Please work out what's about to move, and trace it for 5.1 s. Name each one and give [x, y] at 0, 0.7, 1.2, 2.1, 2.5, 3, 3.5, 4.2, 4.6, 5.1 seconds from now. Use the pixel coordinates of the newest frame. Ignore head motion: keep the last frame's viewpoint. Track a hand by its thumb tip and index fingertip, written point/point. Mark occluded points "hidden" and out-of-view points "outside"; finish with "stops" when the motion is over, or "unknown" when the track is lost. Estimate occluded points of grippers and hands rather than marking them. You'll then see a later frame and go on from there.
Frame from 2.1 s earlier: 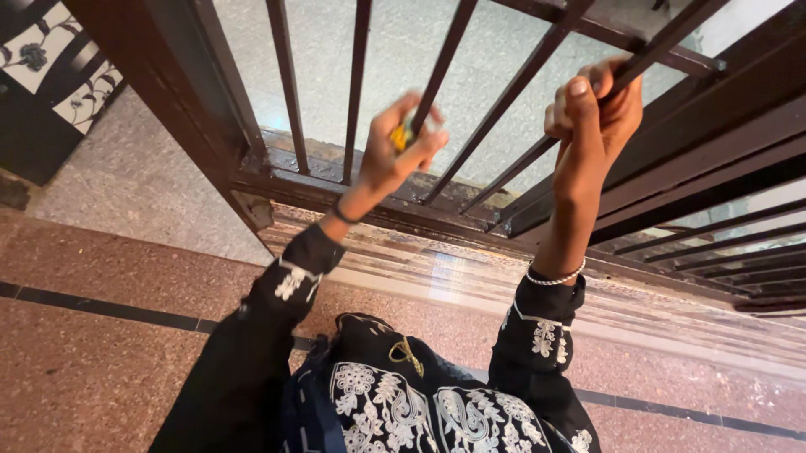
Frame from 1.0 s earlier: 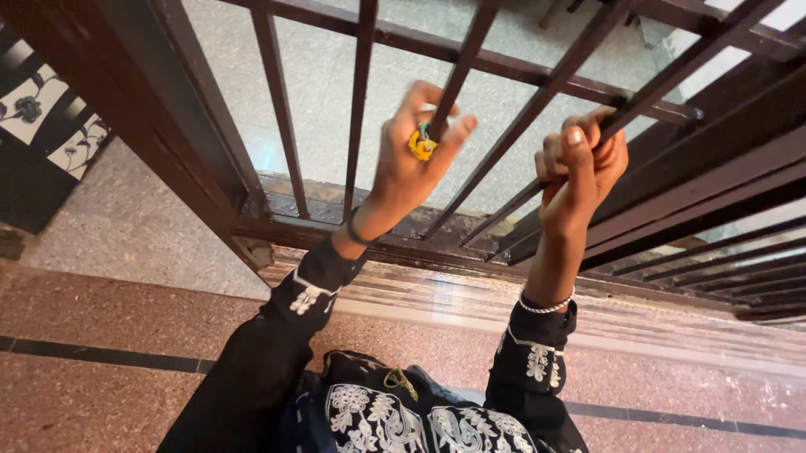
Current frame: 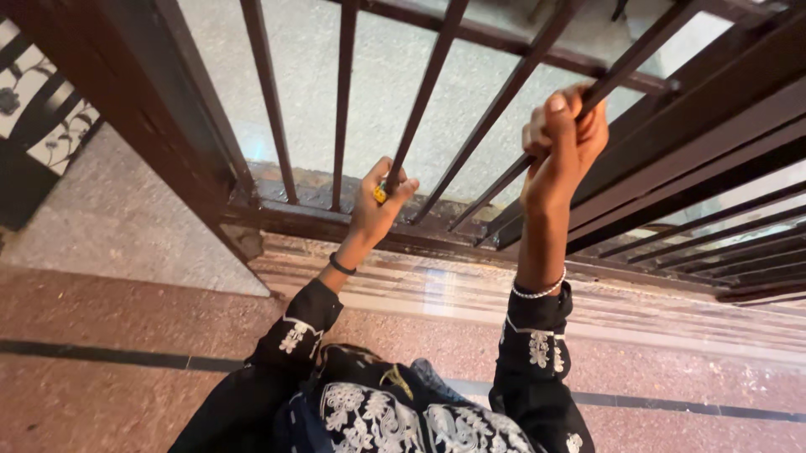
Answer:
yellow patterned cleaning cloth: [380, 194] [416, 130] [389, 200] [417, 86] [409, 86] [389, 154] [401, 128] [391, 180] [429, 215] [516, 114]
left hand: [415, 180]/[401, 186] [454, 106]/[444, 110] [414, 181]/[406, 189] [479, 105]/[460, 125] [466, 70]/[438, 114] [422, 133]/[411, 161] [447, 132]/[415, 134] [414, 163]/[402, 166] [426, 181]/[432, 155] [500, 95]/[510, 54]
right hand: [554, 100]/[569, 112] [561, 114]/[576, 124] [561, 110]/[577, 118] [575, 140]/[571, 152] [571, 136]/[566, 141] [566, 120]/[564, 135] [560, 101]/[568, 110] [561, 99]/[573, 103] [543, 104]/[565, 98] [512, 134]/[539, 106]

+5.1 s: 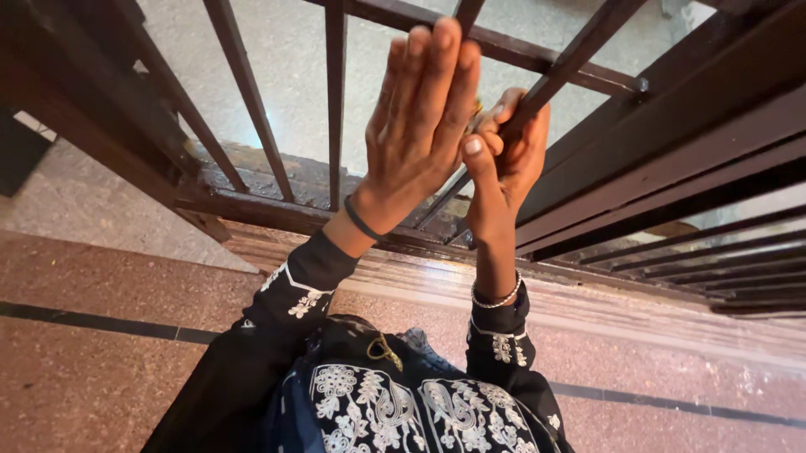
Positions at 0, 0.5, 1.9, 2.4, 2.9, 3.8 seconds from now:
yellow patterned cleaning cloth: [476, 116] [363, 179] [350, 247] [248, 224] [375, 247] [294, 240]
left hand: [463, 94]/[466, 53] [398, 199]/[385, 169] [358, 253]/[363, 227] [239, 230]/[242, 214] [419, 269]/[420, 254] [340, 269]/[338, 237]
right hand: [472, 136]/[500, 108] [431, 121]/[457, 96] [477, 142]/[497, 127] [497, 158]/[521, 142] [488, 167]/[508, 151] [495, 210]/[485, 219]

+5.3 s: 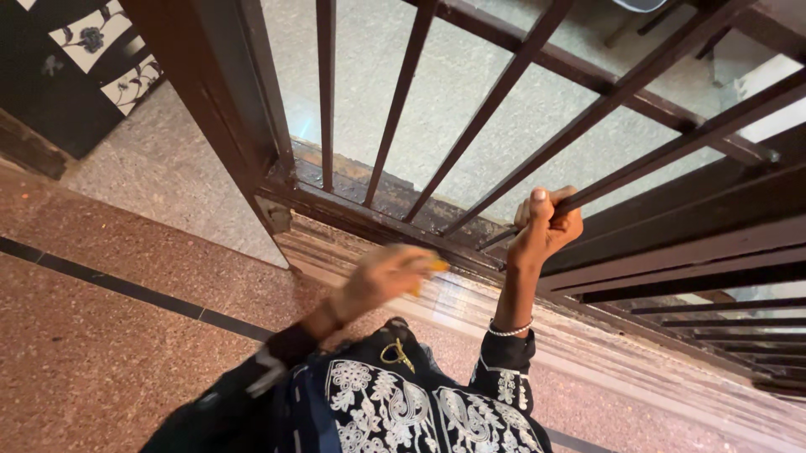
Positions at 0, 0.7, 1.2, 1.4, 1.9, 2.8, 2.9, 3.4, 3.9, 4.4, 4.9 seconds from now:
yellow patterned cleaning cloth: [428, 268] [350, 29] [354, 142] [363, 165] [396, 39] [396, 38] [397, 46] [363, 155] [388, 161] [402, 56] [385, 170]
left hand: [426, 276]/[432, 267] [321, 22]/outside [353, 144]/[357, 138] [359, 171]/[365, 170] [431, 76]/[410, 62] [440, 34]/[416, 65] [437, 59]/[402, 87] [371, 158]/[370, 153] [396, 159]/[396, 140] [444, 19]/[439, 15] [402, 159]/[385, 158]
right hand: [544, 191]/[546, 213] [540, 207]/[543, 231] [559, 196]/[560, 219] [570, 193]/[571, 216] [569, 189]/[570, 211] [560, 185]/[563, 209] [560, 184]/[563, 209] [557, 179]/[567, 196] [533, 186]/[545, 200] [529, 186]/[540, 202] [529, 190]/[540, 206]

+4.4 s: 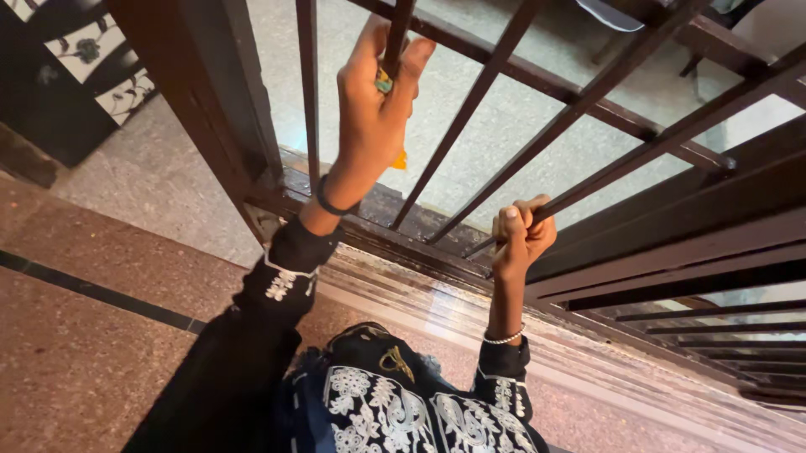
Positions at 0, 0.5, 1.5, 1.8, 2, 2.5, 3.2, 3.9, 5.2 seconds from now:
yellow patterned cleaning cloth: [385, 86] [374, 190] [426, 203] [431, 220] [553, 121] [433, 252] [598, 224] [522, 230] [501, 264]
left hand: [423, 53]/[420, 48] [390, 180]/[374, 179] [417, 204]/[430, 190] [425, 211]/[435, 197] [522, 125]/[543, 112] [420, 253]/[429, 235] [450, 201]/[442, 152] [506, 155]/[499, 113] [352, 255]/[358, 229]
right hand: [514, 208]/[525, 223] [515, 211]/[526, 227] [503, 210]/[517, 218] [519, 215]/[507, 209] [521, 217]/[506, 209] [479, 242]/[529, 215] [595, 201]/[595, 191] [544, 226]/[521, 245] [501, 266]/[507, 258]

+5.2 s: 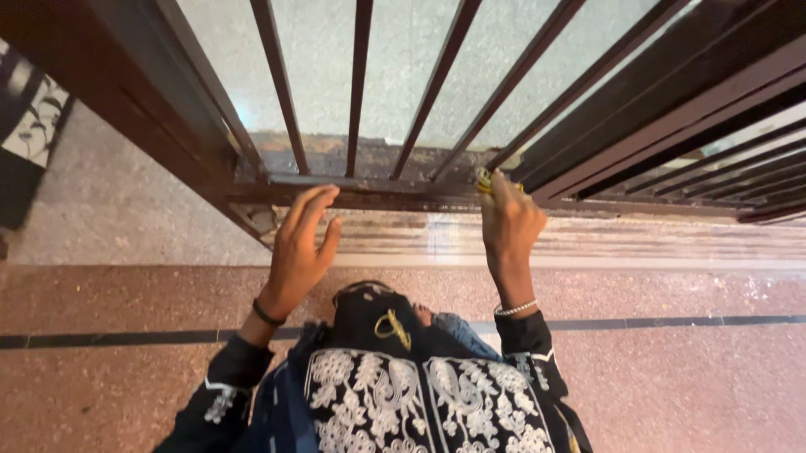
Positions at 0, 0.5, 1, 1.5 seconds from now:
yellow patterned cleaning cloth: [491, 184] [492, 203] [470, 209] [394, 210]
left hand: [336, 220]/[334, 191] [356, 203]/[357, 176] [320, 199]/[318, 176] [314, 232]/[313, 210]
right hand: [492, 185]/[495, 175] [457, 194]/[459, 176] [463, 222]/[458, 209] [363, 216]/[373, 199]

